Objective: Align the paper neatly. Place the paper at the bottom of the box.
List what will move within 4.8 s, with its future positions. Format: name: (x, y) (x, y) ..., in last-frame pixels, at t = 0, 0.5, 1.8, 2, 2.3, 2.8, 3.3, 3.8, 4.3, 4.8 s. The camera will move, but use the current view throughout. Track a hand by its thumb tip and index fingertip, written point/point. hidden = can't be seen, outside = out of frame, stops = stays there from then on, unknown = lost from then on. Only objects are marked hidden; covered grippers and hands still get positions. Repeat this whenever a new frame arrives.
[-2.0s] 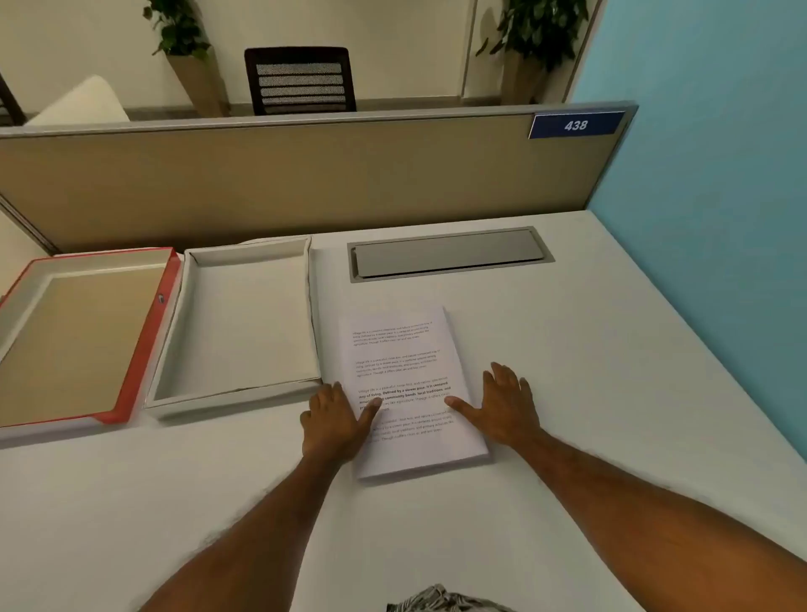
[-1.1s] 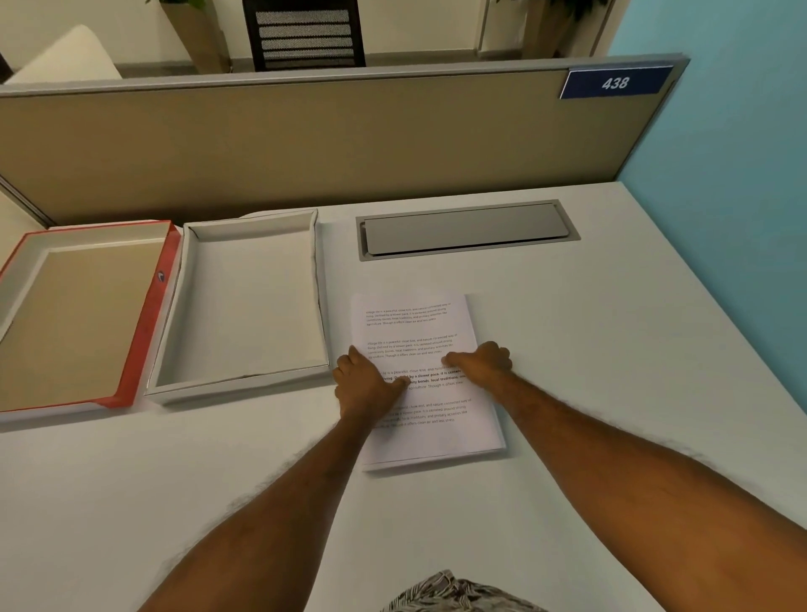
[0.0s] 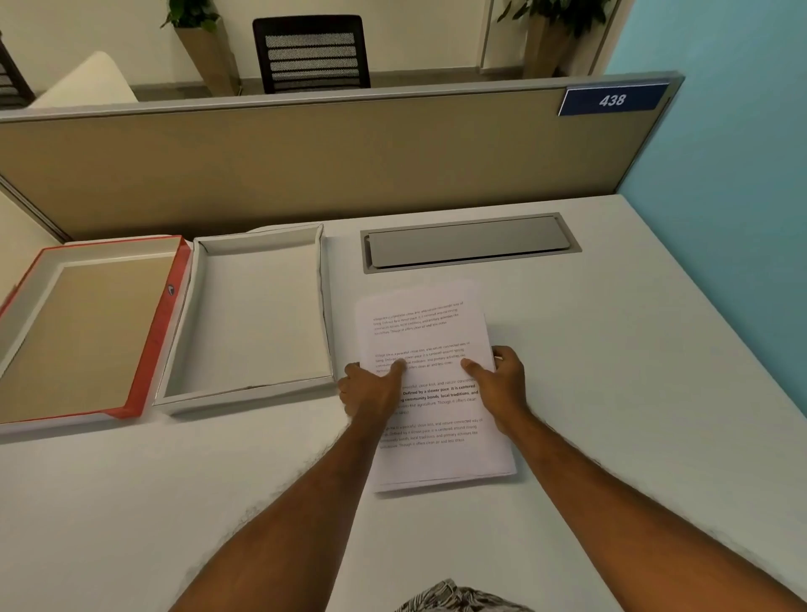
stack of printed white paper: (430, 381) (438, 343) (444, 367) (445, 366) (444, 365) (430, 327) (402, 339) (270, 293) (242, 303) (251, 311)
left hand: (403, 361)/(361, 368) (394, 338)/(372, 328) (378, 340)/(374, 327) (392, 356)/(371, 341) (387, 360)/(371, 344) (377, 345)/(371, 344) (341, 338)/(335, 349) (218, 291)/(212, 302) (203, 305)/(195, 314) (208, 318)/(201, 324)
right hand: (464, 363)/(481, 354) (484, 335)/(497, 321) (509, 330)/(510, 319) (496, 353)/(512, 340) (492, 356)/(510, 338) (482, 332)/(490, 332) (441, 318)/(453, 327) (311, 267)/(329, 273) (281, 288)/(290, 293) (291, 297)/(302, 300)

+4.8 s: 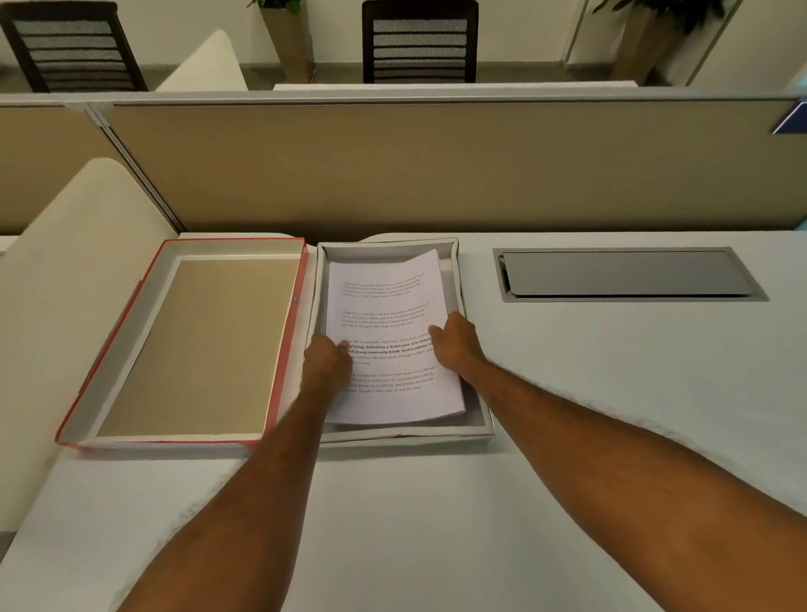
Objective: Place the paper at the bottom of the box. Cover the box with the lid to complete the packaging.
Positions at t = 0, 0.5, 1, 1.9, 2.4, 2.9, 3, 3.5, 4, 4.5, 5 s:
red-edged box lid: (198, 338) (198, 338) (198, 338) (198, 338) (207, 340) (185, 332) (181, 323) (209, 280) (280, 270) (291, 296) (370, 269)
left hand: (343, 341)/(330, 344) (353, 339)/(328, 333) (380, 359)/(356, 323) (209, 420)/(150, 389) (189, 423)/(87, 452) (219, 405)/(204, 427) (219, 404)/(189, 418) (225, 406)/(158, 371) (254, 409)/(204, 362) (158, 372)/(191, 366) (229, 299)/(251, 286)
right hand: (434, 325)/(441, 329) (418, 346)/(442, 318) (410, 358)/(429, 308) (239, 436)/(264, 373) (255, 427)/(268, 414) (256, 417)/(266, 383) (244, 418)/(262, 380) (135, 204)/(201, 214) (209, 190)/(261, 186) (344, 206)/(349, 205) (482, 268)/(465, 276)

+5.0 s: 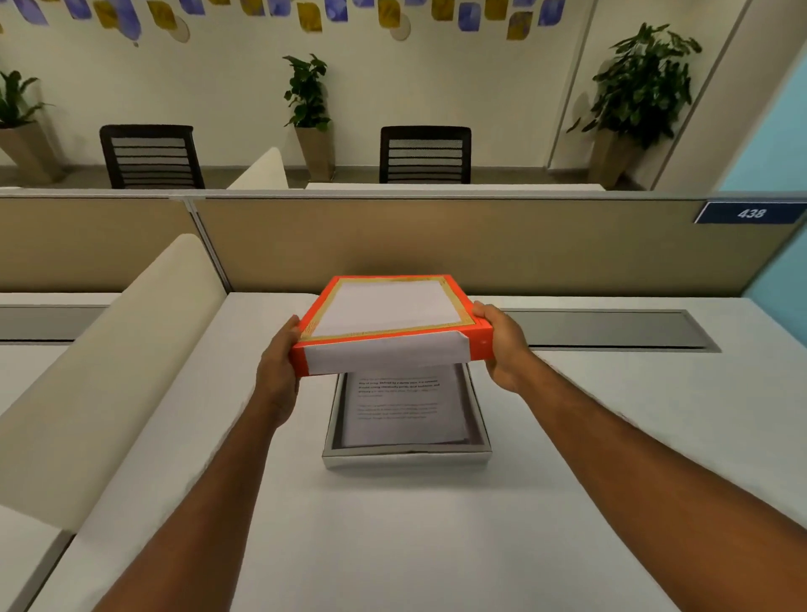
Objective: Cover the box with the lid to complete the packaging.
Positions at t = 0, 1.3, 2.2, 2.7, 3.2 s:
red-edged box lid: (390, 315) (404, 368) (406, 372) stops
left hand: (293, 326)/(308, 318) (339, 427)/(331, 407) (389, 415)/(367, 384) (387, 358)/(365, 342) (387, 346)/(363, 343)
right hand: (475, 308)/(463, 314) (462, 407)/(479, 381) (441, 406)/(455, 372) (439, 351)/(452, 333) (438, 351)/(452, 331)

